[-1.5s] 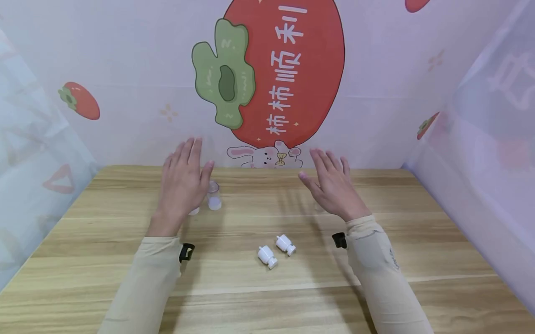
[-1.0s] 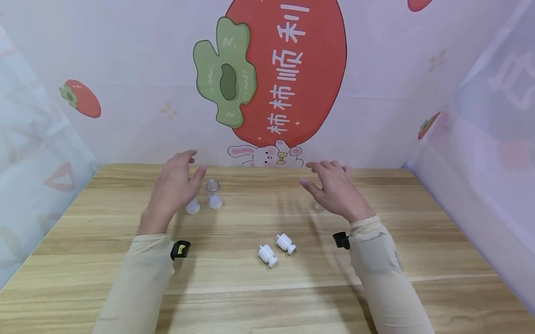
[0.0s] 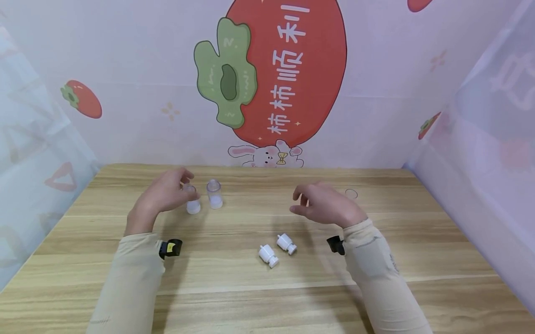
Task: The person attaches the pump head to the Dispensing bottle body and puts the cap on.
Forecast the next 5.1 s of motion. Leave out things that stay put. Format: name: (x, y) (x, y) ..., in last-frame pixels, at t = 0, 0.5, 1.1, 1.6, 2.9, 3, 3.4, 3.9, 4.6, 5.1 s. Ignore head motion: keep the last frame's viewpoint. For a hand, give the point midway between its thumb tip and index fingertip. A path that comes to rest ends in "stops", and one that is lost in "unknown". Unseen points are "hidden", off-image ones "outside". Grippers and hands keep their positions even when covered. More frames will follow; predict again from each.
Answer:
clear plastic bottle body: (192, 199) (192, 199) (190, 198) (191, 191) (204, 177) (207, 176) (218, 174) (228, 172) (241, 177) (247, 183)
white pump head: (287, 243) (287, 243) (287, 243) (286, 246) (291, 242) (291, 241) (292, 231) (288, 218) (291, 203) (295, 196)
left hand: (191, 186) (189, 195) (188, 196) (189, 190) (201, 174) (203, 173) (217, 170) (228, 171) (243, 179) (247, 184)
right hand: (290, 208) (284, 223) (280, 235) (280, 241) (280, 244) (281, 242) (282, 233) (279, 223) (282, 208) (286, 200)

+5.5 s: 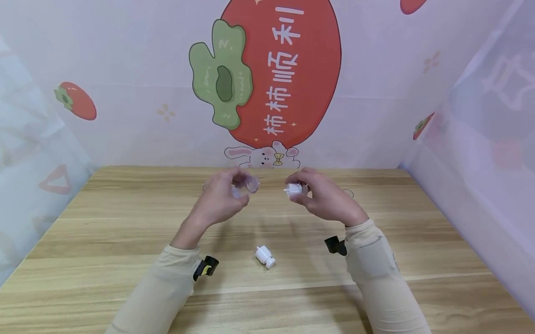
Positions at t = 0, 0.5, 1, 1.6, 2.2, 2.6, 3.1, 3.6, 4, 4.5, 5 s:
clear plastic bottle body: (246, 187) (250, 191) (252, 196) (252, 197) (253, 198) stops
white pump head: (294, 190) (296, 185) (295, 182) (290, 183) (287, 183) (283, 184) (281, 186) (279, 187) (277, 189) stops
left hand: (245, 190) (250, 199) (251, 202) (251, 203) (252, 202) (253, 203) (253, 203) (255, 204) stops
right hand: (286, 193) (285, 189) (283, 186) (281, 188) (279, 187) (277, 190) (274, 190) (272, 192) (271, 193) stops

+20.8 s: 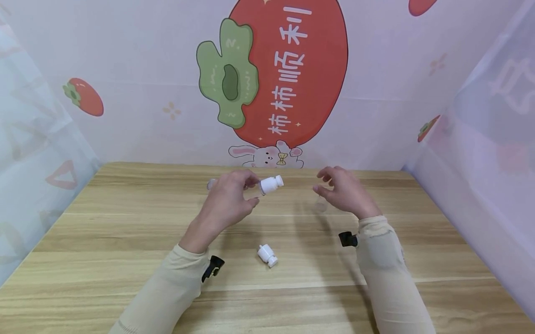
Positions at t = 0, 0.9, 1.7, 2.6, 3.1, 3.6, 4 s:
clear plastic cap: (320, 203) (320, 203) (321, 201) (321, 198) (319, 188) (314, 182) (309, 178)
right hand: (313, 185) (312, 195) (314, 200) (314, 197) (313, 189) (310, 183) (307, 176)

